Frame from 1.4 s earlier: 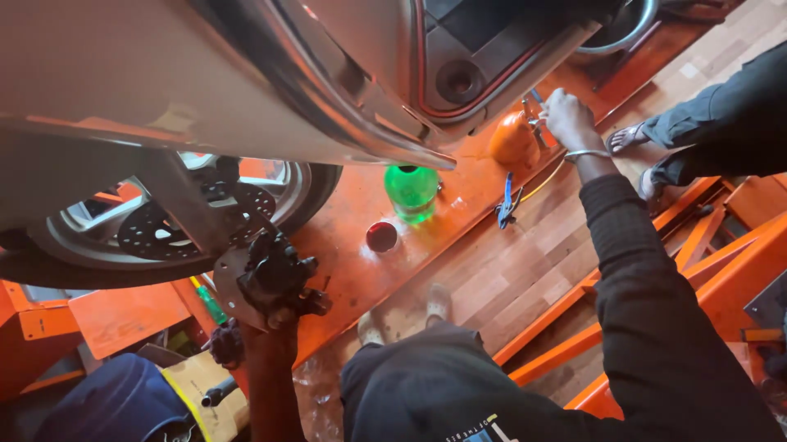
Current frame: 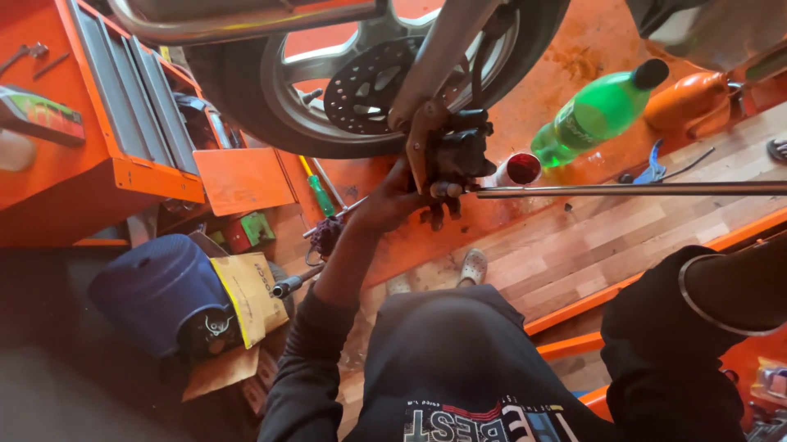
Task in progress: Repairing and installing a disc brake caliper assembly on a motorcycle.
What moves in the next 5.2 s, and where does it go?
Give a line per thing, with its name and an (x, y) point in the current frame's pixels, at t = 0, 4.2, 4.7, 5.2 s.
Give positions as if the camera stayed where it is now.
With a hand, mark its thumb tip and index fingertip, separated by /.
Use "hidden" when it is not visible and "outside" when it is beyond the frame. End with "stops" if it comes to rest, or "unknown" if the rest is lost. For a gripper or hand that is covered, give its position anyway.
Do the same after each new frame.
black brake caliper with bracket: (450, 150) (494, 150) (492, 145) (486, 151)
long T-handle socket wrench: (639, 189) hidden hidden (716, 165)
left hand: (441, 190)/(451, 158) (487, 197)/(462, 126) (481, 194)/(456, 122) (494, 191)/(492, 153)

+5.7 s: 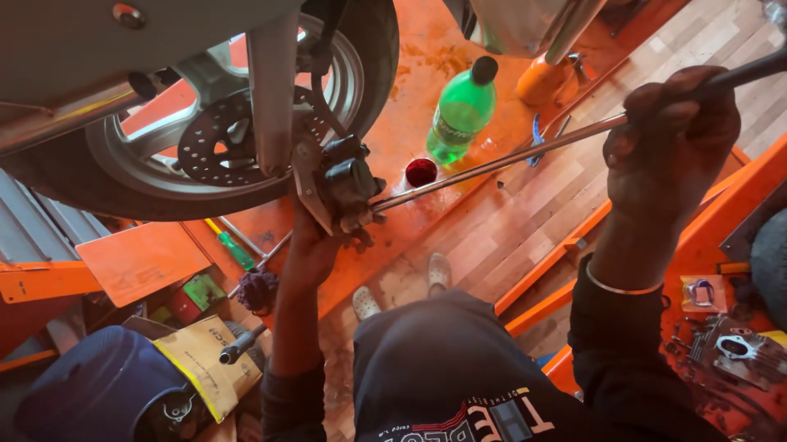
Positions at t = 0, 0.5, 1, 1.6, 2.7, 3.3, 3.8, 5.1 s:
black brake caliper with bracket: (336, 182) (342, 185) (362, 197) (330, 206) (342, 186) (367, 188) (380, 194) (378, 196)
long T-handle socket wrench: (572, 138) (590, 127) (672, 101) (593, 88) hidden (576, 95) stops
green and yellow screwdriver: (230, 243) (230, 243) (230, 243) (230, 243) (198, 252) (266, 257) (438, 294) (419, 283)
left hand: (353, 224)/(337, 189) (363, 221)/(364, 199) (346, 213)/(371, 192) (353, 240)/(289, 198) (349, 212)/(310, 171) (335, 193)/(354, 174) (360, 208)/(353, 164) (356, 208)/(353, 173)
right hand: (686, 105)/(668, 101) (691, 100)/(666, 103) (661, 46)/(655, 66) (584, 77)/(577, 71) (229, 302)/(235, 291) (328, 272)/(323, 262) (475, 351)/(475, 313) (434, 322)/(433, 281)

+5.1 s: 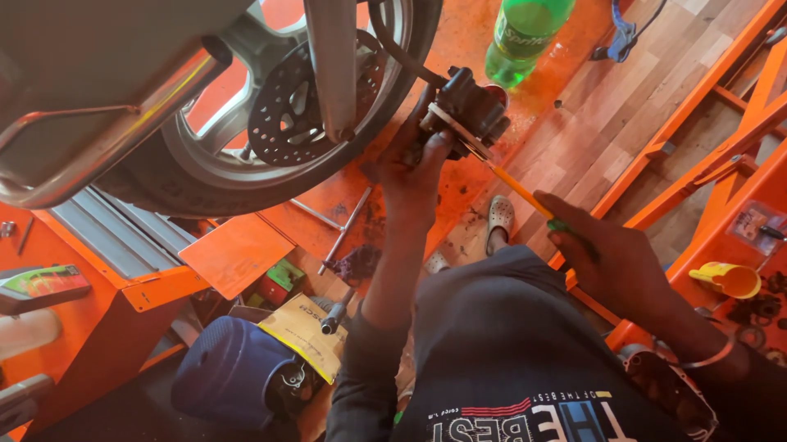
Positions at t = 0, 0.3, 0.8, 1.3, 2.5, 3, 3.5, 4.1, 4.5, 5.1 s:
black brake caliper with bracket: (465, 113) (464, 114) (452, 99) (429, 79) (464, 54) (437, 91) (435, 105) (414, 142) (393, 125) (412, 114)
green and yellow screwdriver: (531, 200) (525, 198) (384, 156) (409, 191) stops
dark greasy rag: (357, 264) (357, 264) (357, 264) (357, 264) (348, 68) (361, 187) (410, 130) (355, 152) (331, 162) (250, 112)
left hand: (443, 134)/(431, 94) (442, 134)/(426, 91) (437, 129)/(407, 96) (419, 115)/(401, 85) (384, 79)/(374, 61) (375, 175)/(362, 166) (437, 119)/(396, 103) (397, 154)/(356, 111) (383, 146)/(340, 112) (407, 134)/(366, 94)
right hand: (555, 240)/(545, 195) (553, 238)/(543, 196) (450, 209)/(444, 181) (445, 114)/(453, 55) (474, 89)/(472, 7) (436, 122)/(448, 58) (435, 137)/(434, 95) (356, 72)/(342, 47) (319, 181)/(309, 166) (291, 223)/(280, 188)

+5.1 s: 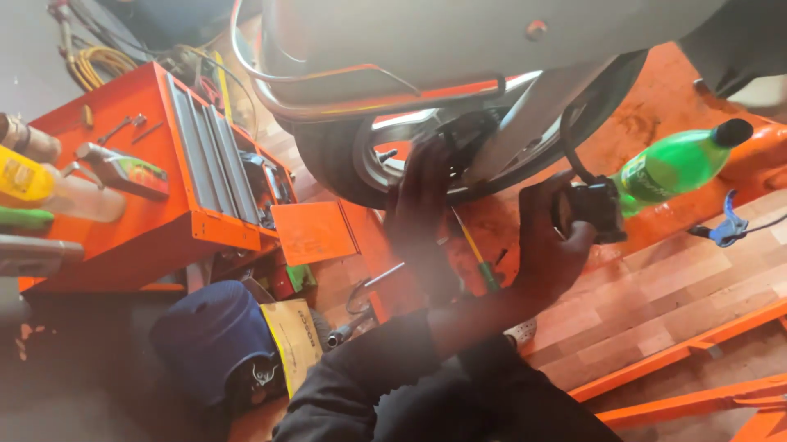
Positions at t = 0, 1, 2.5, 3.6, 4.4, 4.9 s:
black brake caliper with bracket: (589, 210) (582, 205) (570, 160) (506, 168) (506, 168) (522, 168)
dark greasy rag: (465, 135) (488, 257) (488, 257) (553, 300) (448, 278) (448, 278)
small steel bolt: hidden hidden hidden hidden (590, 287) (478, 314)
left hand: (577, 223)/(568, 175) (572, 246)/(554, 196) (498, 265)/(498, 252) (546, 297)/(550, 284) (554, 291)/(569, 292) (478, 316)/(477, 307)
right hand: (433, 235)/(437, 202) (588, 220)/(593, 172) (554, 188)/(614, 147) (584, 307)/(587, 271) (614, 280)/(610, 268) (519, 194)/(559, 147)

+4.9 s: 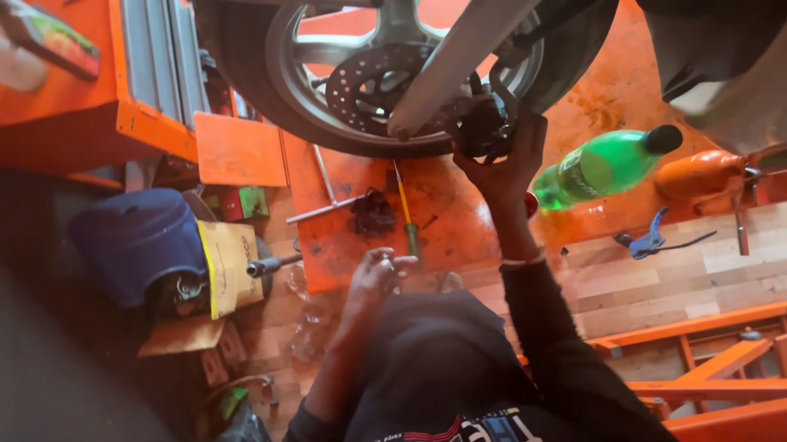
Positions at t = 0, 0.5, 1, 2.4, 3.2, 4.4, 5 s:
black brake caliper with bracket: (481, 124) (484, 122) (467, 114) (469, 125) (475, 125) (475, 120) (475, 118)
small steel bolt: (391, 262) (410, 183) (466, 141) (455, 122) (465, 114) stops
left hand: (389, 263)/(393, 255) (414, 195)/(406, 182) (475, 146)/(466, 131) (469, 134)/(461, 122) (474, 133)/(472, 118) (468, 136)/(468, 117) (460, 139)/(476, 115)

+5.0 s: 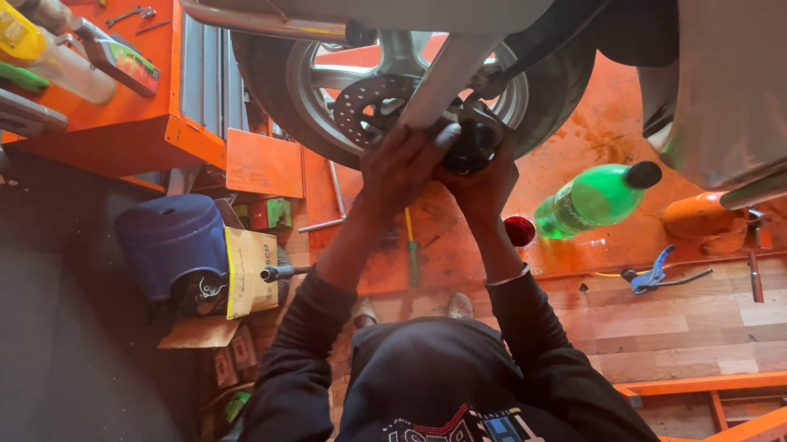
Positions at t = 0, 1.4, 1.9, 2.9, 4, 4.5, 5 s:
left hand: (439, 148)/(451, 126) (401, 202)/(414, 156) (434, 160)/(428, 148) (427, 165)/(441, 143) (429, 162)/(438, 151) stops
right hand: (430, 159)/(486, 124) (435, 152)/(487, 120) (435, 158)/(487, 120) (436, 157)/(492, 118) (439, 156)/(504, 102) (447, 158)/(502, 102) (444, 163)/(497, 104)

